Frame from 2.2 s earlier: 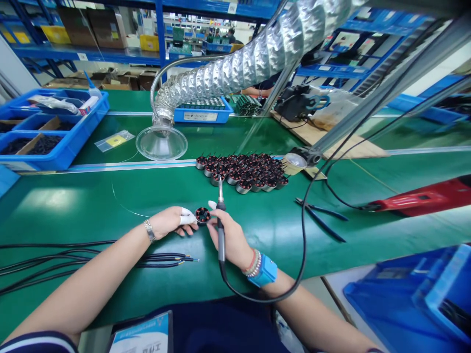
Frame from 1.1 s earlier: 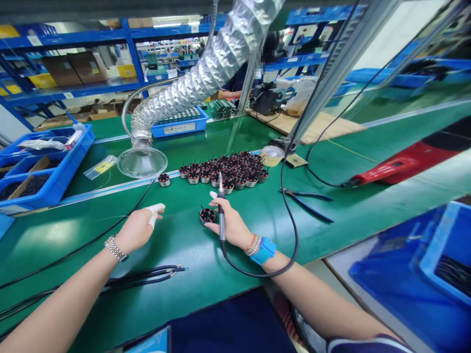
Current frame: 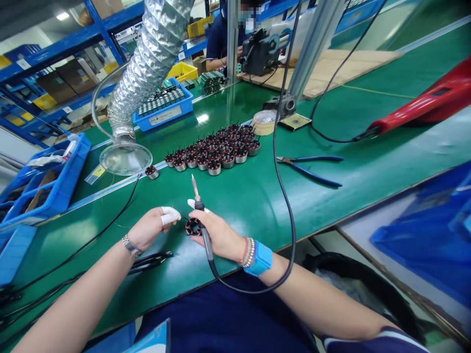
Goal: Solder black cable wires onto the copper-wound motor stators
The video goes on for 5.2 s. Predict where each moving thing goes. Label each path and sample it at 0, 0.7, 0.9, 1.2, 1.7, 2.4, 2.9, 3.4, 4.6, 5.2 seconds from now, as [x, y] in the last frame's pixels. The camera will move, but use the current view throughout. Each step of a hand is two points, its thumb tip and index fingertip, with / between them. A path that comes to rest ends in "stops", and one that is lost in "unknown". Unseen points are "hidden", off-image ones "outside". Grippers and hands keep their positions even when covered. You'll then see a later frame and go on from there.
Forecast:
soldering iron: [203, 226] [202, 226] [203, 226] [204, 226] [202, 228] [205, 226] [205, 228] [212, 223] [203, 228] [189, 226]
copper-wound stator: [194, 227] [193, 226] [193, 228] [193, 229] [188, 230] [192, 229] [191, 230] [199, 226] [189, 229] [176, 227]
black cable with stripped ends: hidden hidden hidden hidden hidden [111, 293] [88, 298] [93, 307] [93, 271] [78, 268]
thin solder wire: [124, 227] [124, 232] [124, 233] [119, 237] [112, 241] [74, 263] [63, 273] [67, 266] [99, 241] [84, 235]
left hand: [182, 216]/[178, 223] [184, 226]/[174, 237] [187, 232]/[180, 240] [175, 240]/[177, 241] [164, 261]/[164, 263] [129, 290]/[131, 285] [106, 273]/[109, 272] [127, 296]/[132, 278] [156, 256]/[158, 246] [143, 229]/[148, 228]
right hand: [195, 238]/[188, 217] [194, 237]/[187, 218] [194, 237]/[187, 218] [193, 237]/[189, 218] [188, 239]/[190, 215] [190, 239]/[195, 217] [190, 239]/[194, 215] [193, 239]/[201, 217] [191, 236]/[189, 218] [179, 234]/[173, 218]

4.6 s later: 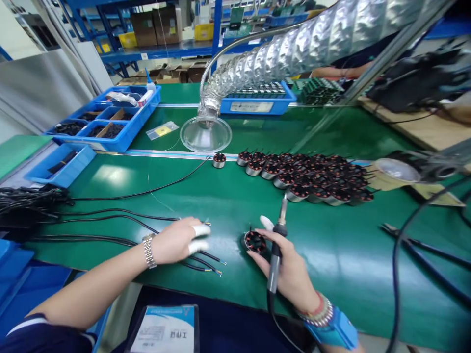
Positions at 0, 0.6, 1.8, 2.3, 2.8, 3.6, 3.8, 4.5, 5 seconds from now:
soldering iron: [277, 253] [258, 240] [228, 242] [221, 240] [251, 239] [238, 231] [241, 234] [240, 236] [236, 236]
copper-wound stator: [255, 242] [239, 231] [221, 231] [221, 230] [220, 229] [221, 225] [224, 224] [223, 229] [221, 231]
black cable with stripped ends: [144, 224] [136, 215] [138, 218] [136, 219] [133, 218] [134, 219] [132, 215] [133, 219] [132, 225]
thin solder wire: [156, 199] [149, 187] [148, 187] [147, 187] [148, 182] [152, 181] [152, 182] [150, 185] [152, 189]
left hand: [205, 246]/[206, 235] [206, 214]/[208, 215] [203, 210]/[206, 210] [201, 209]/[203, 208] [203, 215]/[207, 218] [205, 227]/[208, 232] [196, 211]/[206, 214] [205, 230]/[204, 235] [207, 237]/[202, 240]
right hand: [253, 250]/[261, 232] [238, 239]/[241, 221] [217, 231]/[210, 221] [212, 234]/[205, 221] [222, 225]/[227, 211] [211, 227]/[214, 209] [215, 224]/[220, 210] [211, 232]/[221, 217] [211, 234]/[212, 223]

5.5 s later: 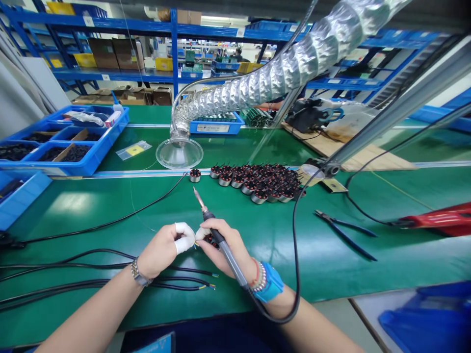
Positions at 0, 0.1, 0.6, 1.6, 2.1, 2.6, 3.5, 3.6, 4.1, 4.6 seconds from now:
soldering iron: [222, 243] [223, 242] [236, 242] [266, 229] [264, 228] [262, 226] [261, 226] [261, 227] [263, 225] [267, 226]
black cable with stripped ends: [118, 266] [119, 263] [112, 261] [135, 240] [136, 239] [137, 238] stops
thin solder wire: [137, 214] [139, 214] [139, 210] [146, 204] stops
left hand: [197, 240]/[193, 245] [197, 239]/[193, 244] [194, 225]/[191, 229] [195, 230]/[195, 235] stops
right hand: [201, 241]/[201, 228] [200, 239]/[198, 226] [222, 250]/[222, 229] [242, 227]/[239, 227] [240, 225]/[238, 226] [238, 226]/[236, 225] [238, 225]/[236, 224] [238, 225]/[236, 225] [241, 224]/[239, 223] [246, 222]/[243, 219]

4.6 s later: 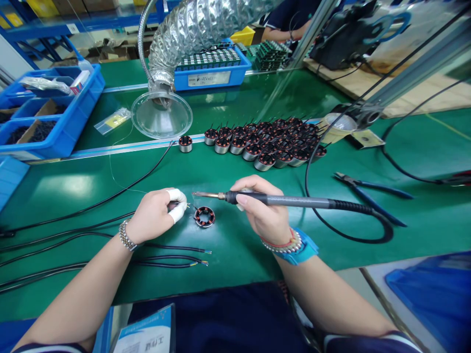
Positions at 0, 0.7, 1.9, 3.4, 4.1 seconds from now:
soldering iron: [263, 199] [207, 209] [208, 216] [216, 212] [274, 221]
black cable with stripped ends: [110, 222] [96, 236] [91, 245] [95, 246] [104, 241]
thin solder wire: [119, 184] [113, 190] [110, 193] [111, 195] [114, 195]
left hand: [182, 206]/[184, 210] [186, 210]/[185, 212] [189, 208]/[175, 217] [188, 209]/[182, 219] [187, 211]/[186, 220]
right hand: [236, 196]/[233, 192] [192, 205]/[182, 197] [194, 208]/[182, 205] [196, 212]/[191, 196] [232, 215]/[221, 216]

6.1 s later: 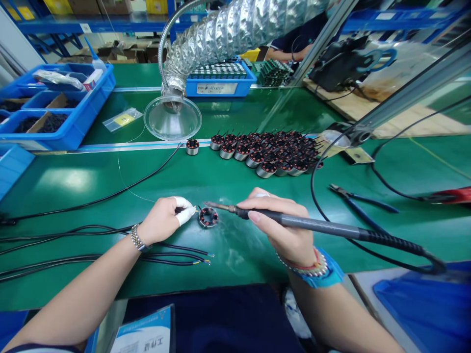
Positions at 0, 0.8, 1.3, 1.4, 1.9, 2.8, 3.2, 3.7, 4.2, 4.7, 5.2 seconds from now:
soldering iron: [283, 220] [218, 216] [215, 221] [212, 222] [217, 217] [223, 209] [239, 221] [280, 231] [273, 230] stops
black cable with stripped ends: [116, 231] [104, 238] [105, 240] [105, 242] [105, 242] [106, 243] [109, 242] [112, 241] stops
right hand: [247, 212]/[237, 210] [204, 213]/[195, 203] [201, 218]/[194, 205] [199, 217]/[193, 205] [199, 215]/[195, 206] [204, 210]/[200, 194] [216, 215]/[213, 205] [244, 223]/[232, 221] [239, 222]/[227, 221] stops

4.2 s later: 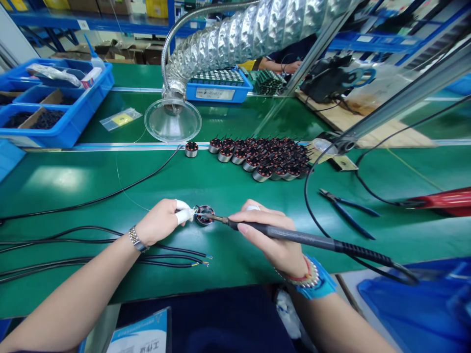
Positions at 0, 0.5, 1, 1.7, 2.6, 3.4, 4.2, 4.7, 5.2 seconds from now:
soldering iron: [272, 231] [275, 231] [273, 232] [290, 232] outside [362, 167] [235, 217] [232, 221] [229, 226]
copper-wound stator: [205, 215] [205, 215] [205, 215] [205, 215] [205, 215] [205, 215] [214, 228] [215, 222] [216, 217]
black cable with stripped ends: [110, 241] [109, 241] [110, 241] [110, 241] [115, 241] [150, 233] [95, 253] [79, 259] [110, 243]
thin solder wire: [125, 193] [125, 193] [125, 193] [125, 192] [129, 194] hidden [134, 182] [135, 178] [133, 177]
left hand: [193, 214]/[189, 224] [192, 214]/[187, 224] [194, 214]/[185, 225] [193, 214]/[190, 224] [195, 212]/[189, 224] [170, 189]/[168, 196] [186, 208]/[183, 215] [186, 215]/[180, 222] [198, 222]/[196, 228]
right hand: [240, 224]/[228, 223] [241, 224]/[229, 222] [239, 225]/[229, 223] [256, 224]/[246, 219] [413, 199]/[412, 191] [348, 156]/[348, 150] [213, 215]/[211, 206] unknown

